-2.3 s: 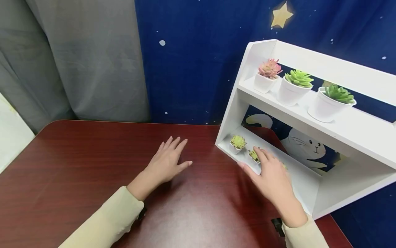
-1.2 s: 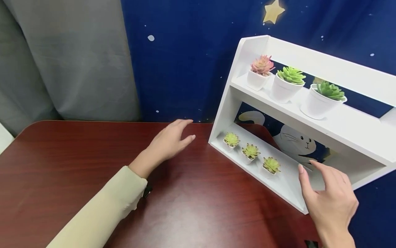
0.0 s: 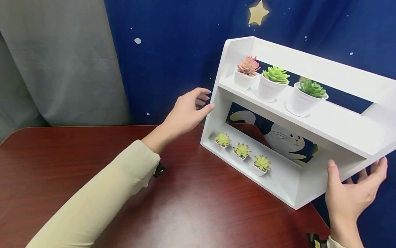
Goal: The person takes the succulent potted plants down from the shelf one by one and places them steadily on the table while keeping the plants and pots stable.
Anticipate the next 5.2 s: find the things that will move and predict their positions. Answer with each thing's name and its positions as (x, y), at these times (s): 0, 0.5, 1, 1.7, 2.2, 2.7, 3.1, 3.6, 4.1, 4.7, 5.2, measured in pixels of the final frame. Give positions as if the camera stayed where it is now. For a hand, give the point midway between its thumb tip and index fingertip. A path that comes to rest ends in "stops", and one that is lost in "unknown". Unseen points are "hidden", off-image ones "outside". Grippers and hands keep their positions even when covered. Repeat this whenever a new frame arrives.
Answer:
pink succulent in square white pot: (246, 73) (246, 73) (246, 73) (246, 72) (247, 72) (247, 71) (245, 71) (245, 74) (239, 82) (228, 102) (212, 118)
left hand: (208, 98) (221, 88) (231, 81) (239, 75) (242, 73) (242, 76) (240, 74) (241, 77) (235, 86) (225, 107) (208, 122)
right hand: (355, 160) (340, 157) (334, 166) (330, 172) stops

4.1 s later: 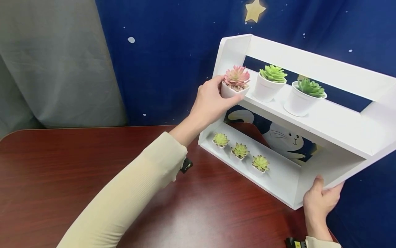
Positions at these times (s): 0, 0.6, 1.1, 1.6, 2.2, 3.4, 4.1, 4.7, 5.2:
pink succulent in square white pot: (235, 82) (224, 103) (208, 119) (189, 124) (176, 133) (163, 144) (160, 147) stops
left hand: (232, 86) (222, 108) (204, 123) (186, 128) (171, 135) (158, 146) (154, 149) stops

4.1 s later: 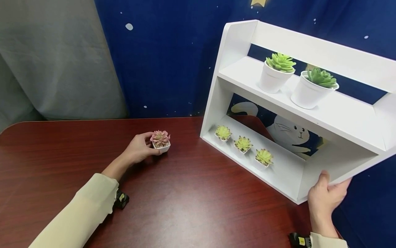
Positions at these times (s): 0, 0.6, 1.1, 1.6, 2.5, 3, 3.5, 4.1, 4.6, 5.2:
left hand: (155, 143) (155, 144) (154, 143) (153, 143) (152, 138) (148, 127) (160, 122) (196, 118) (225, 105) (249, 84)

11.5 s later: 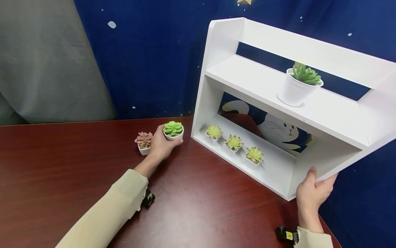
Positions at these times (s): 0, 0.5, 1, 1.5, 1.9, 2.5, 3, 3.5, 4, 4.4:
left hand: (170, 132) (172, 136) (171, 140) (172, 140) (175, 134) (180, 120) (204, 114) (241, 99) (263, 86) (277, 83)

